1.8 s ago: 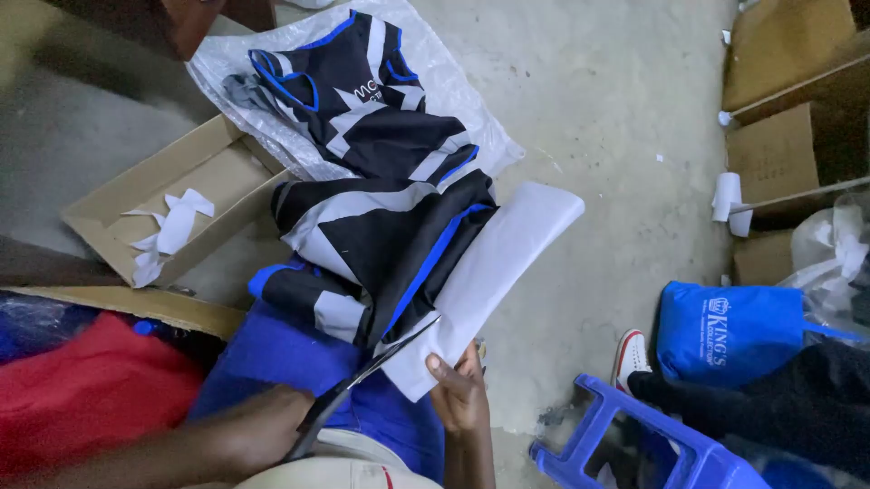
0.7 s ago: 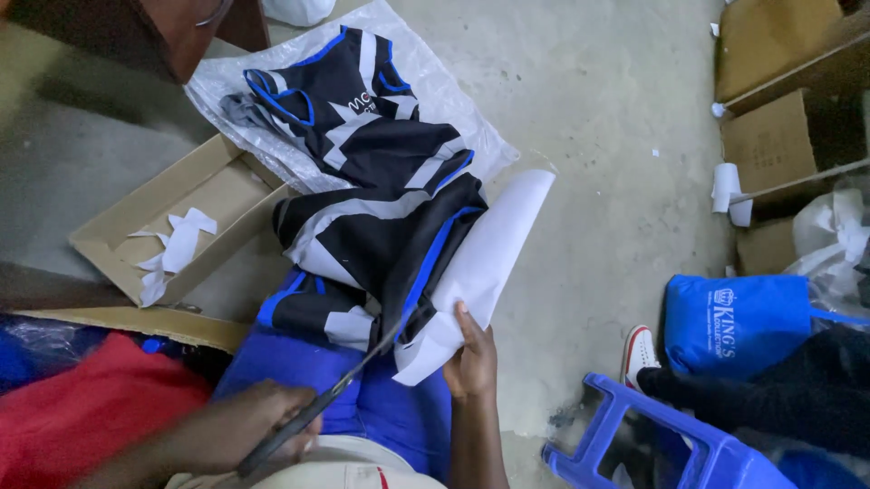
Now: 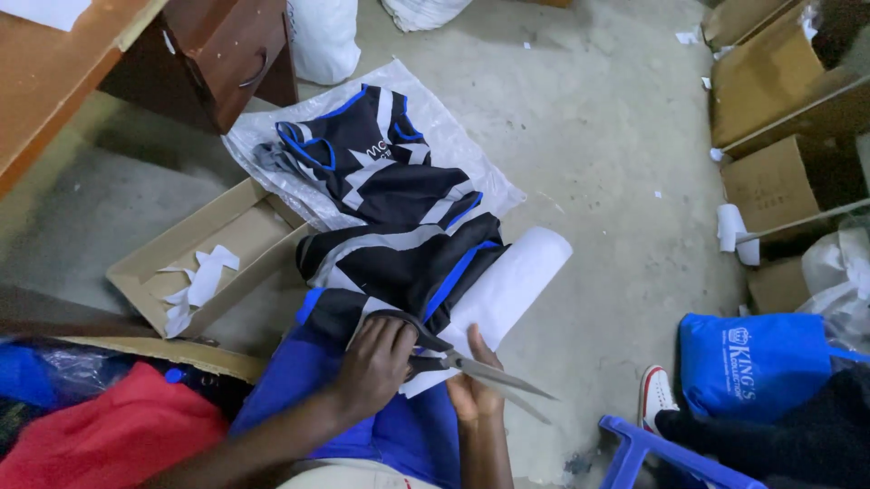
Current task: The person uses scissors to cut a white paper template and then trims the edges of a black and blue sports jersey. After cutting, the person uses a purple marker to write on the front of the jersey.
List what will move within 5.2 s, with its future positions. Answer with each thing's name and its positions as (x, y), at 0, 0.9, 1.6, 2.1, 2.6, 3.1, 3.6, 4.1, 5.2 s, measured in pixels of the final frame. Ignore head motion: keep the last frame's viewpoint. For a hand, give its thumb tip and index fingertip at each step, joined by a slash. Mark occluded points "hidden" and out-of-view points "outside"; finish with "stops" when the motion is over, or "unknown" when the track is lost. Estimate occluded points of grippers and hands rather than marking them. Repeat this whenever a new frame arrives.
large black-handled scissors: (455, 360) (364, 291) (333, 400) (347, 402) (350, 391) (362, 377) (372, 373) (379, 377) (416, 360)
white paper sheet: (496, 299) (479, 312) (485, 309) (490, 325) (483, 326) (472, 338) (468, 348) (458, 363) (454, 377)
black, grey and blue jersey: (394, 272) (402, 277) (412, 271) stops
left hand: (409, 357)/(410, 344) (376, 343)/(358, 330) (307, 440)/(297, 449) (308, 443)/(304, 449) (316, 435)/(311, 432) (320, 415)/(308, 419) (323, 416)/(315, 422) (343, 428)/(327, 434) (379, 394)/(370, 403)
right hand: (474, 326)/(453, 319) (443, 338)/(435, 321) (467, 327)/(460, 303) (477, 347)/(477, 323) (469, 348)/(467, 320) (445, 363)/(445, 334) (439, 378)/(441, 353) (425, 397)/(425, 377) (424, 401)/(416, 380)

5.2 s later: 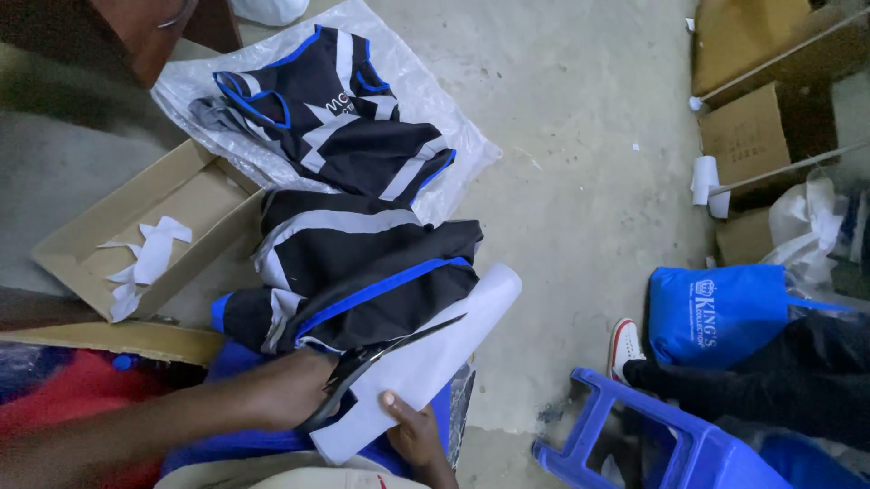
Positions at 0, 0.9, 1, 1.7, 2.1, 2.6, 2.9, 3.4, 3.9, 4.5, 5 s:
large black-handled scissors: (377, 353) (382, 348) (382, 339) (399, 345) (409, 345) (425, 333) (437, 305) (366, 249) (189, 225) outside outside
white paper sheet: (421, 363) (430, 349) (440, 348) (450, 352) (448, 360) (448, 366) (427, 381) (420, 322) (289, 292) outside outside
left hand: (337, 393)/(326, 404) (331, 380)/(333, 384) (330, 379)/(331, 383) (352, 385)/(344, 389) (378, 383)/(383, 393) (394, 369)/(382, 375) (419, 356)/(403, 360) (390, 322)/(374, 299) (239, 288)/(212, 279) outside outside
right hand: (389, 391)/(382, 366) (389, 392)/(386, 371) (438, 389)/(417, 355) (457, 350)/(469, 311) (449, 365)/(459, 331) (439, 375)/(446, 339) (444, 372)/(446, 334) (461, 342)/(462, 306) (385, 333)/(393, 288) (392, 308)/(391, 294) (379, 312)/(375, 299)

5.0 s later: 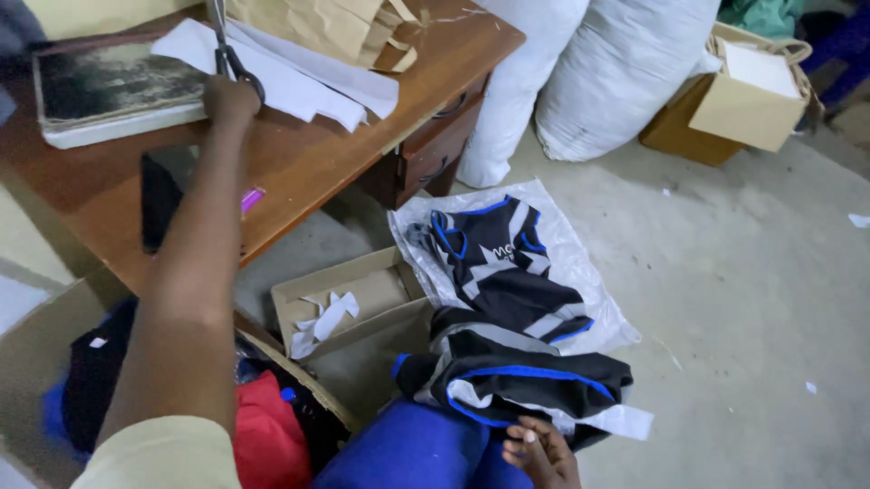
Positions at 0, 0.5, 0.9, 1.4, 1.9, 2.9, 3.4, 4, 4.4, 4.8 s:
large black-handled scissors: (223, 52) (385, 230) (554, 416) (534, 399) (488, 439) (512, 418) (572, 423) (539, 434) (529, 418) outside
white paper sheet: (265, 79) (416, 140) stops
black, grey and blue jersey: (517, 378) (515, 377) (532, 382) (536, 386) (523, 378) (546, 389) (551, 390) (542, 379) (540, 390) (534, 380)
left hand: (236, 78)/(232, 76) (366, 225)/(366, 223) (536, 463)/(527, 450) (515, 445)/(513, 438) (463, 488)/(467, 488) (536, 463)/(544, 426) (575, 460)/(574, 448) (562, 462)/(555, 447) (547, 445)/(543, 428) outside
right hand: (527, 432)/(522, 419) (612, 434)/(639, 439) (625, 445)/(624, 443) (600, 435)/(625, 408) (613, 399)/(601, 388) (604, 474)/(589, 473) outside/(627, 482) (555, 488)/(566, 467) (601, 486)/outside (619, 438)/(596, 447)

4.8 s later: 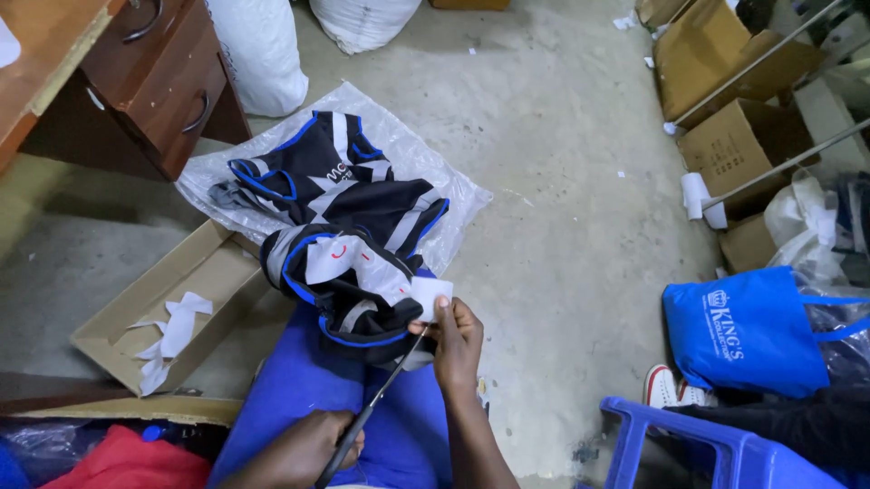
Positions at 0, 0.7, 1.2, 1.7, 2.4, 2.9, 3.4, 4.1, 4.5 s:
large black-handled scissors: (370, 407) (383, 374) (386, 359) (377, 372) (282, 228) (274, 235) (333, 259) (307, 266) (345, 281)
black, grey and blue jersey: (347, 288) (336, 288) (332, 286) (331, 287) (336, 283) (352, 319) (361, 328) (351, 318) (347, 312)
left hand: (362, 452)/(360, 447) (379, 419)/(373, 412) (376, 411)/(373, 405) (380, 418)/(373, 429) (302, 264)/(292, 276) (292, 276)/(283, 268) (340, 308)/(335, 294) (307, 316)/(289, 295) (324, 321)/(318, 307)
right hand: (442, 297)/(430, 315) (430, 305)/(426, 331) (410, 337)/(397, 345) (399, 349)/(392, 348) (345, 337)/(352, 315) (400, 434)/(393, 433) (376, 366)/(374, 358) (300, 338)/(290, 339) (298, 355)/(322, 372)

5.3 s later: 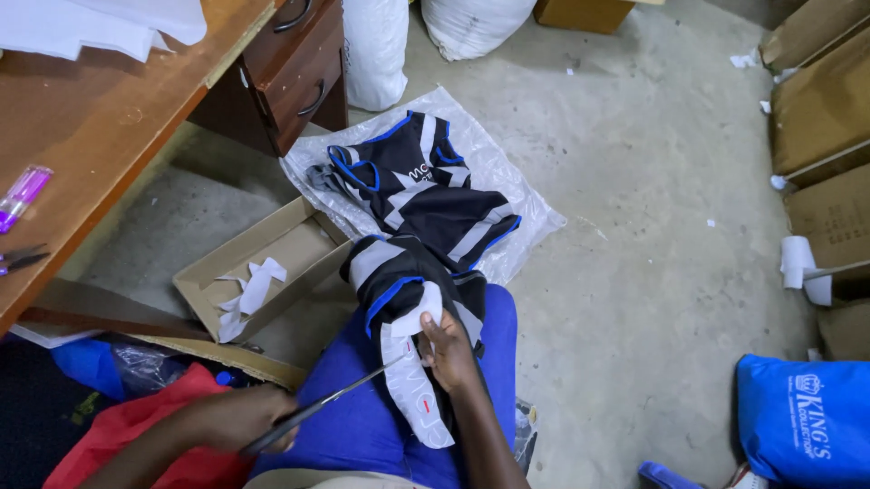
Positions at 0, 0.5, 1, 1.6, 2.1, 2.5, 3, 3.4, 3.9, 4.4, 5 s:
large black-handled scissors: (324, 402) (332, 392) (364, 376) (379, 364) (378, 363) (376, 363) (372, 307) (386, 266) (365, 292) (362, 276) (273, 218)
black, grey and blue jersey: (415, 312) (423, 314) (427, 312) (428, 314) (428, 318) (425, 320) (425, 325) (424, 324) (429, 320) (426, 314) (419, 331)
small white paper scrap: (424, 307) (456, 321) (465, 324) (465, 327) (443, 333) (426, 340) (381, 359) (477, 368) (430, 346) (376, 320) hidden
left hand: (289, 440)/(283, 447) (283, 441)/(277, 442) (330, 422)/(323, 421) (347, 394)/(336, 404) (337, 398)/(333, 407) (342, 404)/(331, 411) (346, 369)/(345, 377) (399, 313)/(384, 295) (396, 329)/(370, 331) (377, 305)/(374, 301) (279, 237)/(260, 233)
right hand: (423, 315)/(416, 319) (453, 327)/(449, 340) (454, 339)/(463, 358) (448, 342)/(448, 352) (423, 348)/(429, 372) (410, 352)/(418, 370) (401, 360)/(380, 354) (474, 360)/(478, 351) (429, 325)/(416, 325) (379, 337)/(392, 286) (390, 389)/(426, 322)

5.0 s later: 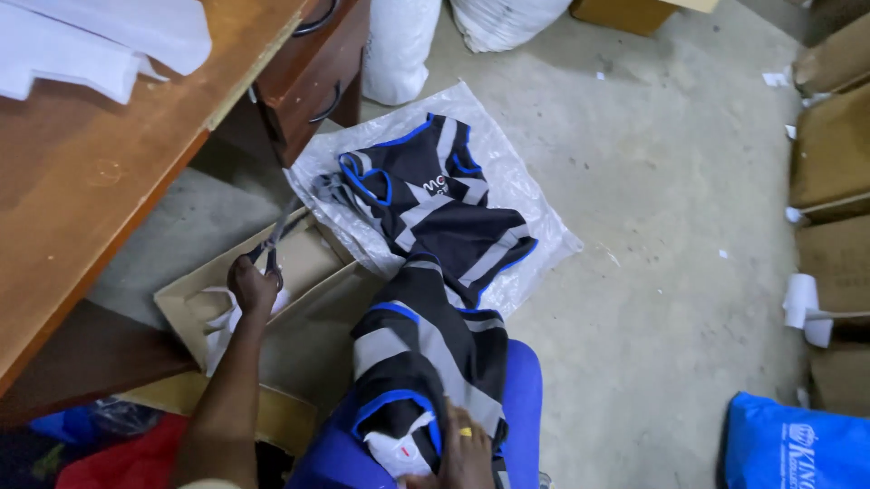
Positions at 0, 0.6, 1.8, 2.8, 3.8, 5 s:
large black-handled scissors: (272, 242) (391, 358) (273, 346) (65, 165) (92, 138) hidden
black, grey and blue jersey: (428, 374) (440, 339) (243, 398) (256, 393) (256, 393) hidden
purple thread snips: outside outside outside outside hidden (428, 228)
left hand: (279, 266)/(256, 259) (414, 411)/(397, 364) (271, 378)/(256, 368) (87, 255)/(62, 242) (249, 333)/(255, 315) (420, 197)/(431, 195)
right hand: (405, 476)/(447, 397) (487, 359)/(484, 330) outside outside (424, 410)/(414, 412) (451, 351)/(456, 363)

